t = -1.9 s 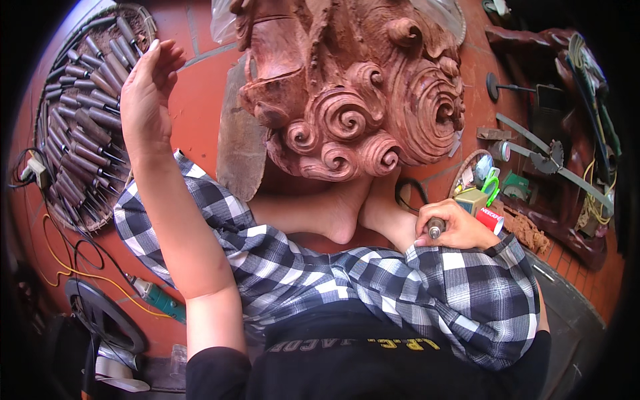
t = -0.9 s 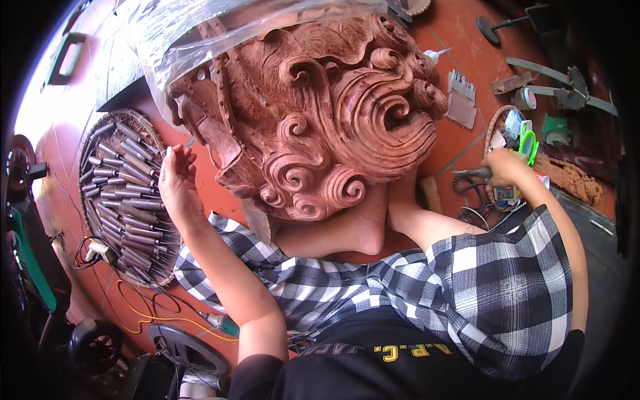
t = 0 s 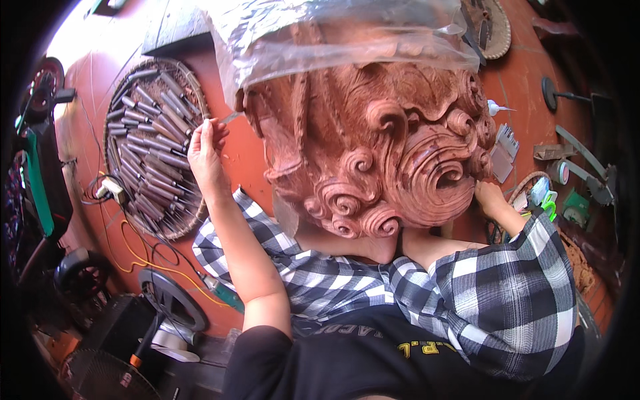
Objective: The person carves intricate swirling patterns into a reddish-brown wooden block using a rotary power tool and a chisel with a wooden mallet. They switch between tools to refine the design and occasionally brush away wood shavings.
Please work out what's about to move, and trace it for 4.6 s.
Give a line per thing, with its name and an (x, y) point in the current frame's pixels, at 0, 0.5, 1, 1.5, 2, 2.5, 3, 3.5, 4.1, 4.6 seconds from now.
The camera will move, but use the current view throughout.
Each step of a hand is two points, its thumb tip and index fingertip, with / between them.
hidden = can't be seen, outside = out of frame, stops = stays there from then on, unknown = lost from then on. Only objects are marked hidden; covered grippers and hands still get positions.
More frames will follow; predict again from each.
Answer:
wooden mallet bar: (448, 221) (448, 216) (446, 215) (491, 230) (502, 237) (469, 251) (458, 283) (435, 288) stops
left hand: (206, 124)/(215, 120) (327, 166)/(310, 139) (343, 218)/(324, 167) (330, 213)/(323, 217) (144, 190)/(159, 186) (155, 179)/(165, 171) (146, 190)/(149, 183) (173, 221)/(175, 217) (205, 199)/(205, 199) (129, 194)/(129, 190)
right hand: (479, 194)/(478, 187) (451, 230)/(461, 218) (434, 242)/(438, 229) (474, 241)/(475, 223) (467, 233)/(483, 210) (480, 259)/(482, 234) (460, 283)/(452, 273) (473, 275)/(465, 258) (476, 270)/(468, 250) (466, 268)/(456, 254)

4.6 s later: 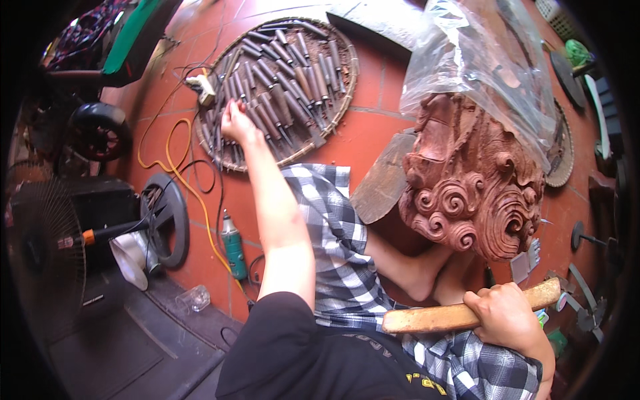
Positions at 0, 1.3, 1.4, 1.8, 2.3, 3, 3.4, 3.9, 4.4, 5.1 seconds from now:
wooden mallet bar: (472, 313) (478, 306) (478, 305) (480, 301) stops
left hand: (232, 98)/(233, 95) (210, 147)/(210, 144) (220, 146)/(220, 143) (288, 149)/(291, 148) (235, 136)/(234, 133) (282, 102)/(269, 106) (294, 108)/(283, 114) (318, 155)/(316, 144) (367, 176)/(353, 169) (365, 171)/(375, 164)
right hand: (482, 326)/(482, 309) (488, 322)/(491, 301) stops

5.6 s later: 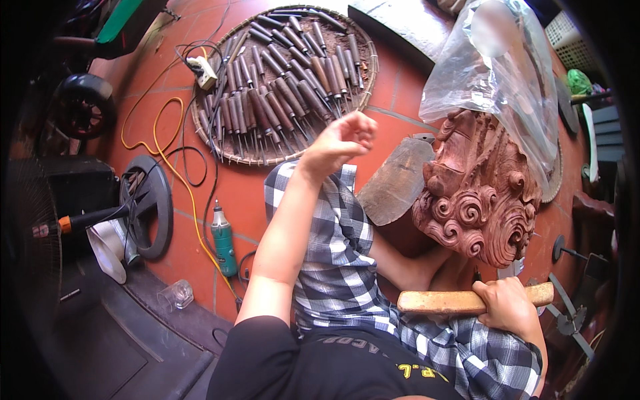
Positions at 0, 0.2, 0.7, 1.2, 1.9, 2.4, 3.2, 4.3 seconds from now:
left hand: (363, 153)/(362, 132) (337, 146)/(332, 119) (364, 173)/(374, 162) (355, 176)/(371, 168) (362, 163)/(380, 160) stops

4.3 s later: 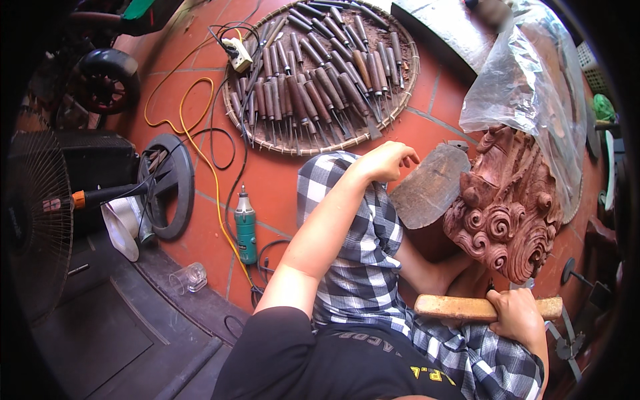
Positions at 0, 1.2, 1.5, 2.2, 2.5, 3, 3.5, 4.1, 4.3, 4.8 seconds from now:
wooden mallet bar: (488, 309) (493, 322) (495, 328) stops
flat chisel with dark wooden handle: hidden (226, 86) (422, 155) (506, 279) (544, 258) (524, 214) (527, 209) (536, 202) (543, 204) (550, 213)
left hand: (393, 166)/(414, 162) (255, 86)/(253, 93) (432, 180)/(432, 161) (514, 293)/(506, 253) (596, 255)/(589, 244) (562, 138)/(551, 225) (547, 147)/(538, 216) (557, 142)/(548, 199) (565, 147)/(555, 202) (572, 156)/(561, 213)
right hand: (492, 327)/(498, 308) (489, 331)/(490, 319) (492, 337)/(497, 327) (487, 340)/(495, 327) (497, 333)/(497, 326) stops

